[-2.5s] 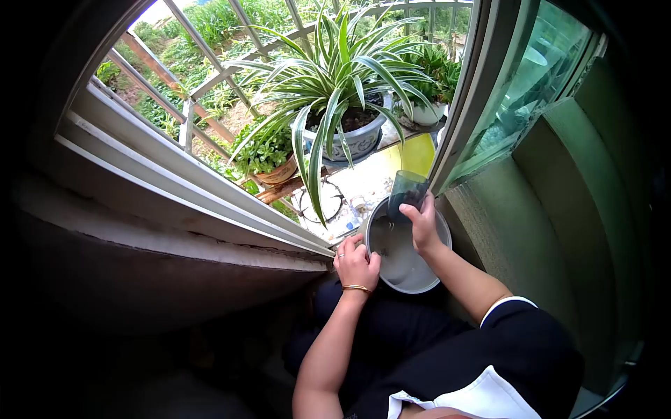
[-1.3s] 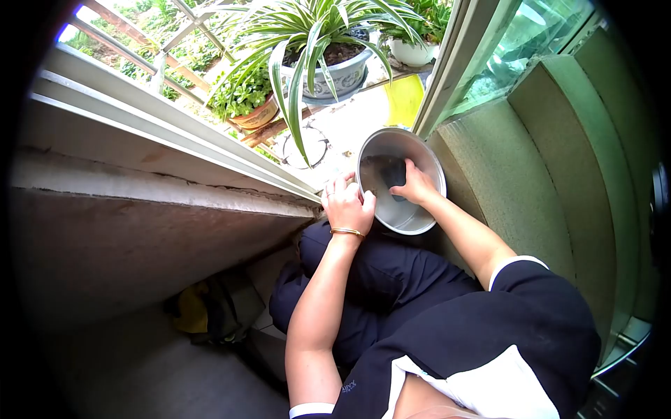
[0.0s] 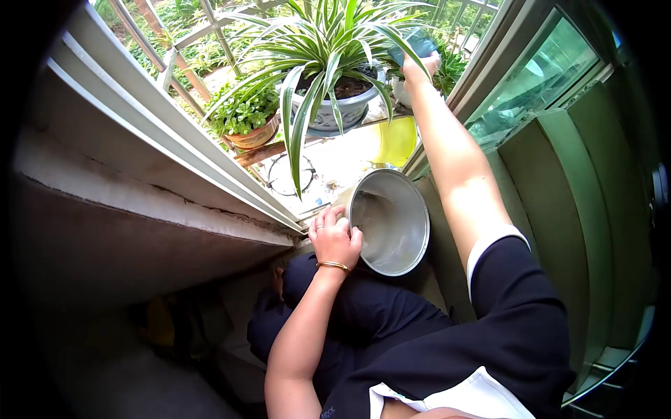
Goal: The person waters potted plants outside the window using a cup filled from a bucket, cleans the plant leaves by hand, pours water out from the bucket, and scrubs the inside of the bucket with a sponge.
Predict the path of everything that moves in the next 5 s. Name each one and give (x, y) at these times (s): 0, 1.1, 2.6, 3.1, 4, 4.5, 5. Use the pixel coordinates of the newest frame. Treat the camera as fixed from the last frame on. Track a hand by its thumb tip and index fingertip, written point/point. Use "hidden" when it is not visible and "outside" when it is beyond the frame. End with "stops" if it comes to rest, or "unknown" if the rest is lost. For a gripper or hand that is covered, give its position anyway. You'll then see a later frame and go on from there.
translucent blue plastic cup: (413, 50) (435, 24) (369, 231) (372, 231) (362, 231) (367, 232) (369, 229)
right hand: (401, 45)/(427, 50) (453, 26)/(435, 25) (374, 247)/(375, 217) stops

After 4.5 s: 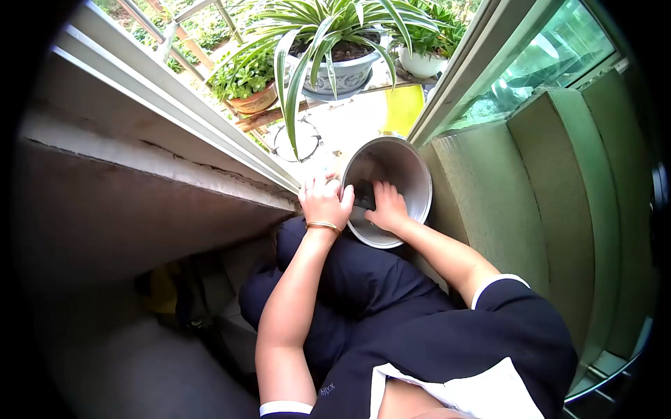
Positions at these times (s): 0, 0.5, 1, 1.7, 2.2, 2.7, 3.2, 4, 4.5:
translucent blue plastic cup: (366, 195) (368, 192) (371, 195) (368, 193) (365, 192) (365, 192) (365, 192) (367, 168) (367, 211)
right hand: (371, 210)/(376, 180) (369, 210)/(373, 178) (368, 209)/(372, 178) (368, 209)/(374, 177) (370, 209)/(375, 177) (371, 208)/(375, 178) (371, 208)/(375, 178) (373, 176)/(358, 166) (383, 212)/(359, 199)

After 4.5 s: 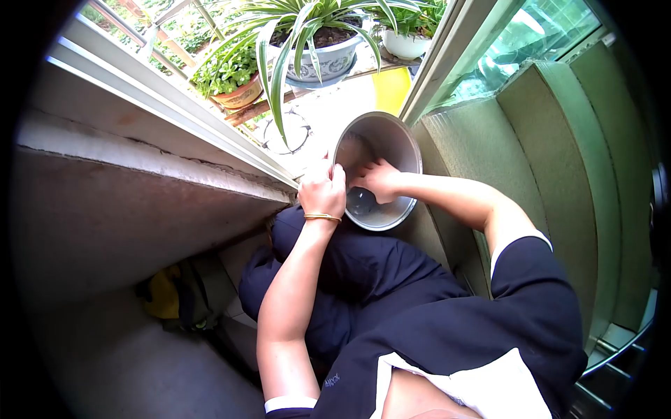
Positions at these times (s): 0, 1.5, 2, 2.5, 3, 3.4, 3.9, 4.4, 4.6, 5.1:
round metal bucket: (375, 170) (378, 176) (377, 176) (375, 178) (375, 178) (377, 177) (375, 178) (371, 179) (373, 179) (374, 192)
translucent blue plastic cup: (362, 197) (334, 24) (341, 23) (342, 31) (316, 30) (328, 29) (343, 21) (351, 117) (379, 187) (373, 191)
left hand: (337, 166)/(331, 171) (342, 177)/(337, 182) (341, 176)/(338, 175) (342, 174)/(337, 181) (342, 175)/(337, 181) (343, 176)/(335, 184) (342, 175)/(338, 180) (341, 174)/(335, 176) (340, 177)/(334, 176) (340, 189)/(331, 186)
right hand: (378, 196)/(353, 186) (338, 40)/(340, 5) (345, 36)/(353, 2) (346, 43)/(352, 10) (321, 44)/(327, 11) (332, 41)/(335, 4) (337, 29)/(353, 3) (367, 117)/(366, 84) (380, 188)/(387, 161) (304, 153)/(293, 138)

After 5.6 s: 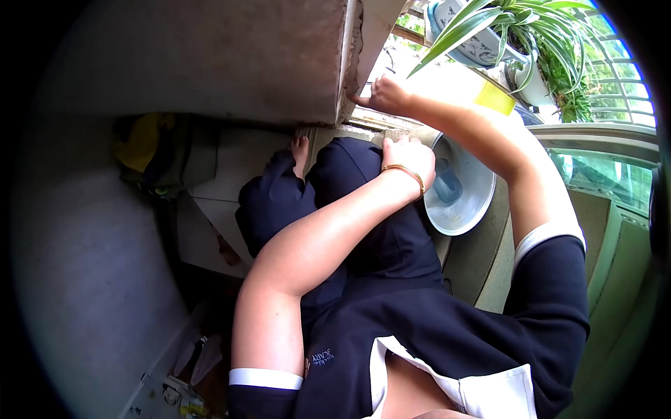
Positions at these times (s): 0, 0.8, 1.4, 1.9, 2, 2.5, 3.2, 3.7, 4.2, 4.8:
round metal bucket: (456, 184) (458, 184) (457, 179) (454, 177) (458, 178) (466, 178) (471, 178) (466, 183) (465, 180) (474, 182)
translucent blue plastic cup: (447, 182) (447, 182) (447, 182) (447, 182) (447, 182) (451, 163) (429, 193) (485, 155) (449, 173) (453, 155)
left hand: (424, 166)/(416, 161) (430, 173)/(418, 167) (431, 184)/(418, 177) (432, 181)/(418, 174) (431, 179)/(418, 174) (448, 163)/(440, 160) (448, 158)/(432, 160) (438, 153)/(429, 152) (439, 157)/(422, 156) (453, 163)/(435, 163)
right hand: (371, 98)/(345, 97) (386, 108)/(363, 104) (451, 77)/(452, 64) (475, 151)/(487, 133) (448, 174)/(462, 149) (449, 164)/(440, 148) (437, 212)/(424, 179) (498, 156)/(490, 124) (457, 200)/(457, 157) (443, 169)/(439, 161)

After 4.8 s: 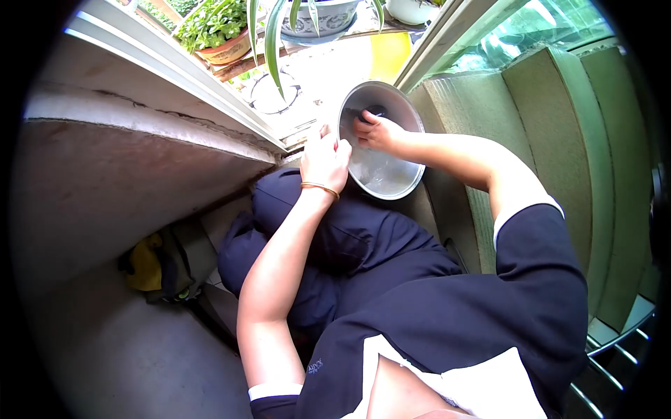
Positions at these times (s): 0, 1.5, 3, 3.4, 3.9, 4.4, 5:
round metal bucket: (379, 139) (371, 140) (372, 138) (369, 138) (370, 137) (372, 138) (366, 122)
translucent blue plastic cup: (369, 124) outside outside outside outside outside (461, 56)
left hand: (345, 139)/(335, 150) (342, 146)/(338, 148) (340, 144)/(334, 149) (341, 144)/(335, 149) (341, 145)/(334, 148) (341, 147)/(334, 149) (317, 131)/(318, 136)
right hand: (370, 141)/(363, 137) outside outside outside outside outside (480, 67)/(452, 48)

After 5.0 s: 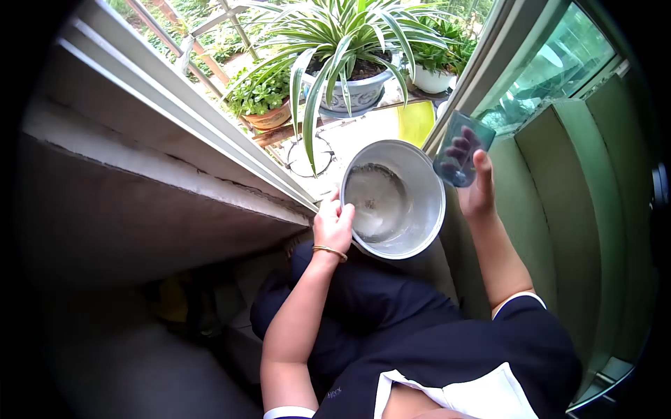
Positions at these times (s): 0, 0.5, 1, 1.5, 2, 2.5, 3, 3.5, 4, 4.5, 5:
round metal bucket: (390, 199) (360, 146) outside outside outside outside outside outside outside (352, 96) (390, 210)
translucent blue plastic cup: (462, 150) (450, 229) (394, 228) (417, 195) (409, 208) (410, 205) (410, 205) (409, 205) (408, 212) (523, 195) (405, 210)
left hand: (348, 207)/(349, 210) (287, 165)/(288, 165) outside outside outside outside outside outside outside (256, 116)/(262, 122) (349, 207)/(349, 215)
right hand: (482, 152)/(462, 130) (453, 240)/(453, 207) (404, 251)/(386, 212) (427, 220)/(410, 178) (419, 232)/(401, 190) (422, 226)/(402, 187) unknown

